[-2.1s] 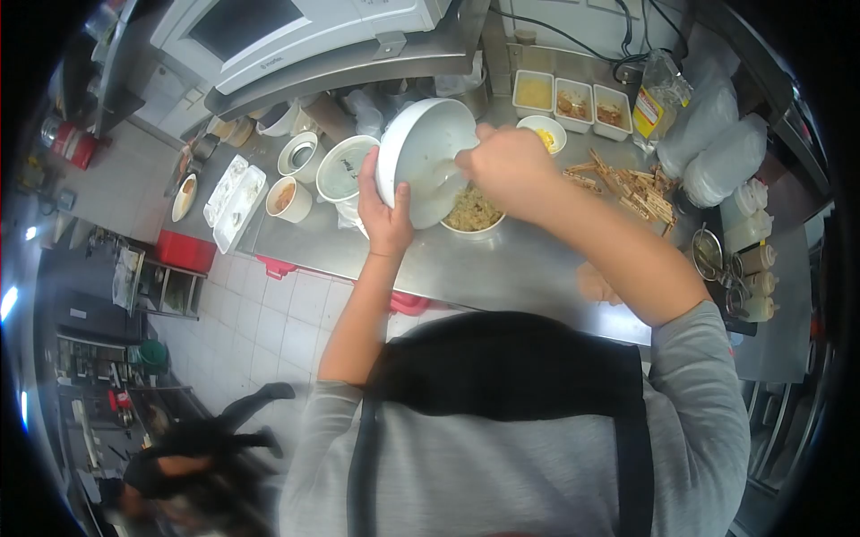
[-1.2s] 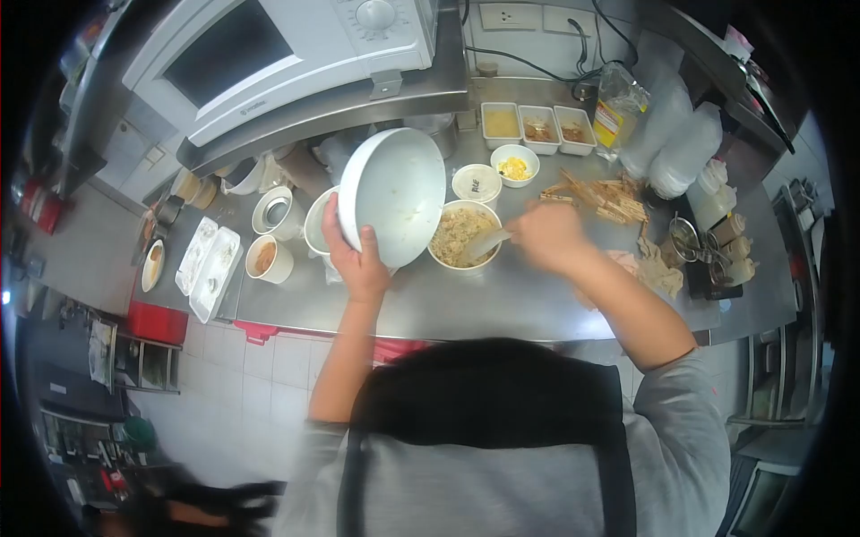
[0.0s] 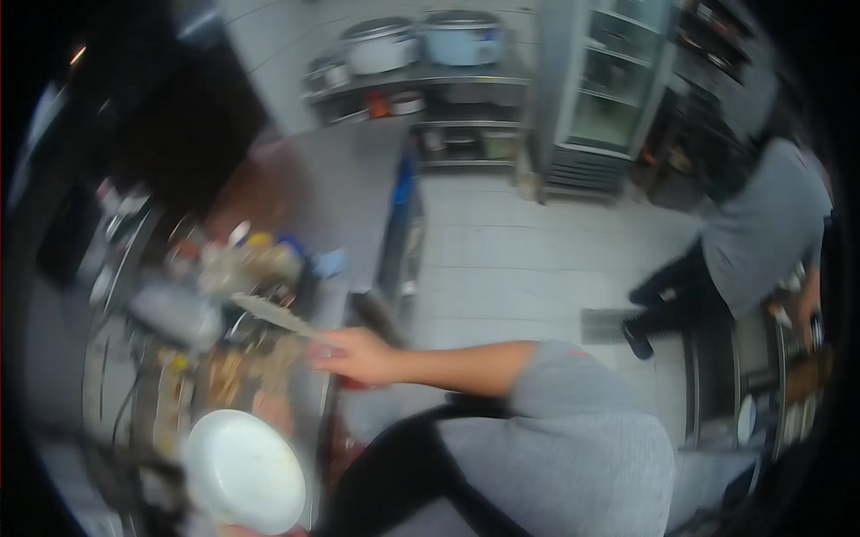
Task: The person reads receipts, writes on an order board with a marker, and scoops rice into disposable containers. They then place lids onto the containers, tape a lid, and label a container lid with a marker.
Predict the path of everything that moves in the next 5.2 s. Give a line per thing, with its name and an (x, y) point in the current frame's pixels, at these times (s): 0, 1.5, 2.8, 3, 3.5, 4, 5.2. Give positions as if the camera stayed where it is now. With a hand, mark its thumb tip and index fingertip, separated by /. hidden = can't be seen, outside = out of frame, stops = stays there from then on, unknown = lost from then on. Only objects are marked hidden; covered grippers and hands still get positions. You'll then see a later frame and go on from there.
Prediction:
large white bowl: (245, 471) (306, 170) (236, 202) stops
pink and brown cleaning cloths: (275, 396) (275, 396) (275, 396) (275, 396) (275, 396) (275, 396) (303, 511)
left hand: (230, 527)/(235, 498) (296, 169)/(298, 185) (251, 184)/(256, 195) (286, 164)/(287, 167) (375, 137)/(370, 139) (516, 262)/(510, 280) (570, 421)/(569, 444)
right hand: (319, 370)/(316, 354) (494, 157)/(495, 157) (313, 77)/(307, 67) (325, 94)/(317, 86) (378, 156)/(377, 157) (424, 270)/(418, 286) (239, 502)/(237, 514)

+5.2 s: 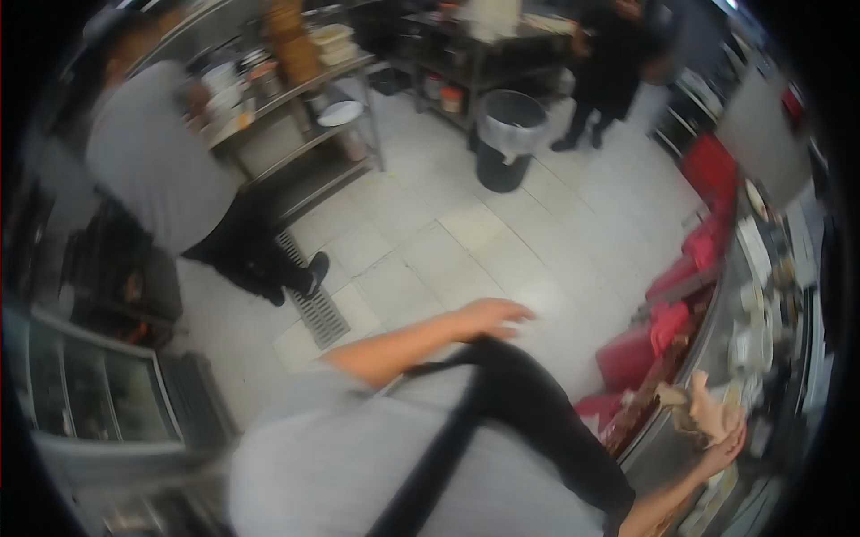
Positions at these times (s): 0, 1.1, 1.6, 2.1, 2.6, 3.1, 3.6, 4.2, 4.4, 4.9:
paper tub of fried rice: (724, 408) (724, 408) (724, 408) (724, 408) (728, 409) (711, 437) (707, 443) stops
pink and brown cleaning cloths: (701, 409) (623, 382) (670, 360) (674, 335) (661, 445) (632, 501) (630, 509) stops
left hand: (512, 334)/(530, 318) (559, 371)/(572, 355) (627, 366)/(639, 356) (699, 318)/(706, 314) (732, 392)/(732, 391) (715, 409)/(716, 410) (710, 398)/(715, 396) (710, 395)/(719, 392) (712, 396)/(719, 393) (735, 394)/(739, 394)
right hand: (737, 432)/(740, 422) (659, 391)/(663, 382) (690, 372)/(692, 366) (707, 339)/(705, 335) (702, 432)/(704, 431) (698, 494)/(704, 497) unknown

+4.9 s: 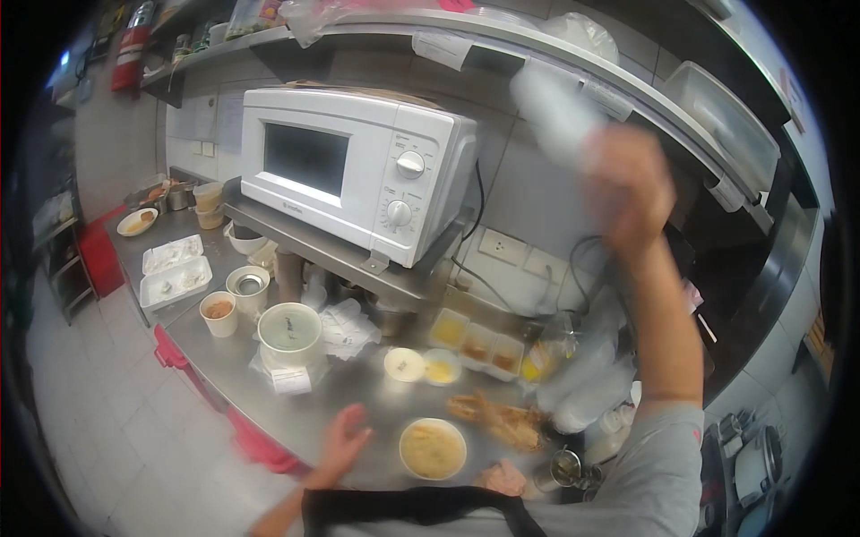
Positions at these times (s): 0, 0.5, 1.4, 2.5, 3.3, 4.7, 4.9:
clear plastic lid: (558, 114) (401, 373) (383, 433) (426, 473) (415, 464) (478, 487) (559, 433)
left hand: (367, 432)/(360, 408) (379, 395)/(372, 361) (390, 440)/(387, 412) (408, 452)/(412, 442) (404, 442)/(409, 431) (475, 478)/(489, 471) (492, 471)/(507, 464)
right hand: (589, 181)/(594, 155) (415, 393)/(412, 360) (407, 429)/(395, 415) (430, 446)/(430, 445) (436, 436)/(430, 438) (491, 464)/(490, 467) (594, 430)/(588, 434)

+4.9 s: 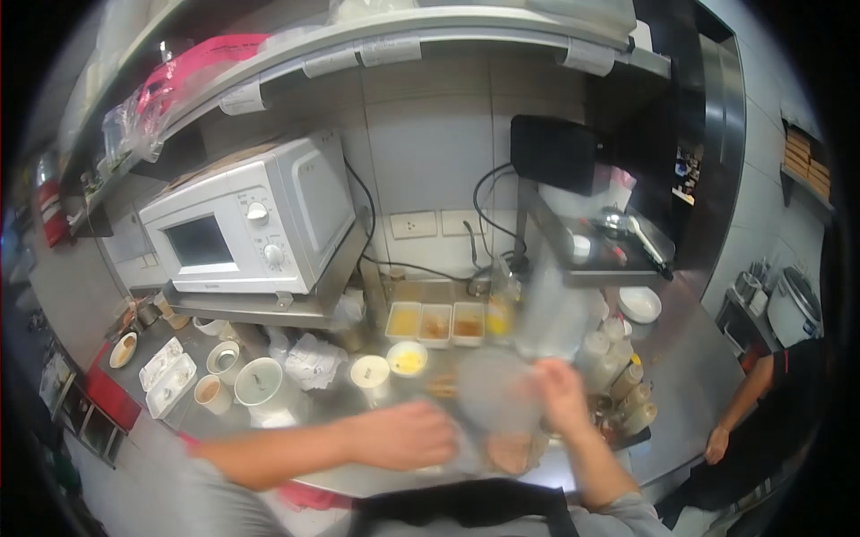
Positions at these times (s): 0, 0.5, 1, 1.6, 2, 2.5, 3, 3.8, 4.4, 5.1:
clear plastic lid: (500, 389) (613, 382) (640, 394) (614, 432) (527, 455) (443, 432) (441, 437) (404, 442) (409, 433) (408, 431)
clear plastic lid: (454, 443) outside hidden hidden hidden hidden hidden hidden hidden hidden
white paper receipt: (589, 58) (589, 58) (589, 58) (580, 109) (401, 249) (302, 337) (317, 355) hidden hidden hidden
left hand: (424, 451)/(437, 440) outside (579, 95)/(578, 79) (568, 131)/(572, 101) (375, 412)/(392, 404) (285, 338)/(289, 329) (339, 357)/(314, 345) (389, 429)/(390, 420) (393, 423)/(397, 410) (400, 409)/(404, 405)
right hand: (539, 373)/(535, 379) (655, 367)/(649, 374) (670, 379)/(665, 386) (647, 408)/(642, 416) (553, 420)/(552, 419) (484, 417)/(489, 401) (473, 418)/(491, 400) (442, 432)/(447, 427) (437, 417)/(432, 408) (432, 410)/(426, 404)

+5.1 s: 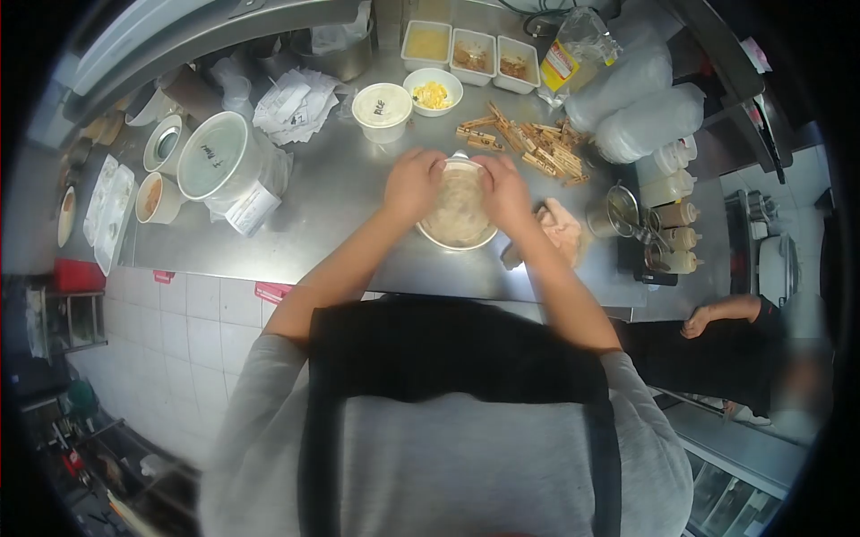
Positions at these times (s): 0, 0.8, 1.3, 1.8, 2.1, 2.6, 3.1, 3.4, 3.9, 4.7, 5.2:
strip of clear tape: hidden hidden hidden hidden hidden hidden hidden (729, 318) (698, 310) (577, 282) (427, 201)
left hand: (437, 164)/(441, 159) (451, 168)/(451, 170) (448, 176)/(449, 170) (422, 161)/(417, 107) (446, 227)/(449, 177) (467, 256)/(439, 226) (695, 322)/(681, 308) (698, 264)/(685, 268) (667, 228)/(658, 226) (515, 230)/(474, 206) (378, 204)/(354, 183)
right hand: (485, 172)/(476, 160) (471, 172)/(468, 171) (470, 177)/(468, 177) (517, 186)/(537, 156) (443, 227)/(461, 180) (748, 254)/(752, 241) (679, 214)/(684, 206) (721, 304)/(729, 289) (654, 332)/(659, 324) (611, 292)/(614, 267) (465, 202)/(470, 185)

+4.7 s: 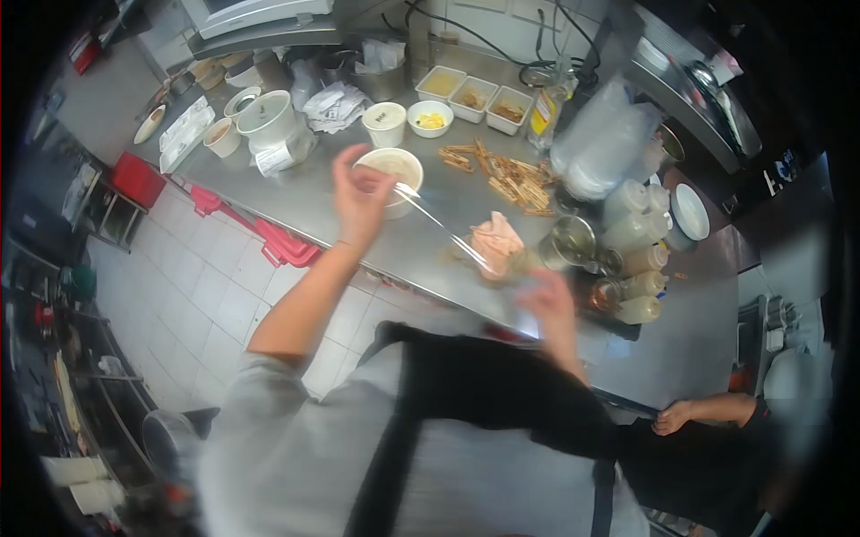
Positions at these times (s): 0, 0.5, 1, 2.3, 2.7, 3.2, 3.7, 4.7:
clear plastic lid: (390, 175) (390, 175) (385, 174) (389, 188) stops
strip of clear tape: (446, 231) (381, 180) (379, 175) hidden (349, 186) hidden hidden hidden
black marker: hidden hidden hidden (741, 146) (447, 214) (428, 133) (389, 179) (399, 179)
black marker cap: hidden hidden hidden hidden (416, 222) (366, 238) (352, 229) (354, 229)
left hand: (401, 178)/(368, 148) (352, 179)/(341, 158) (351, 164)/(367, 166) (376, 205)/(357, 168) (422, 243)/(426, 215) (366, 247)/(370, 245) (357, 238)/(358, 218) (358, 237)/(356, 226)
right hand: (522, 293)/(533, 271) (420, 198)/(430, 188) (410, 182)/(410, 198) (746, 176)/(750, 162) (481, 208)/(490, 189) (480, 72)/(440, 93) (372, 171)/(380, 178) (382, 169)/(390, 179)

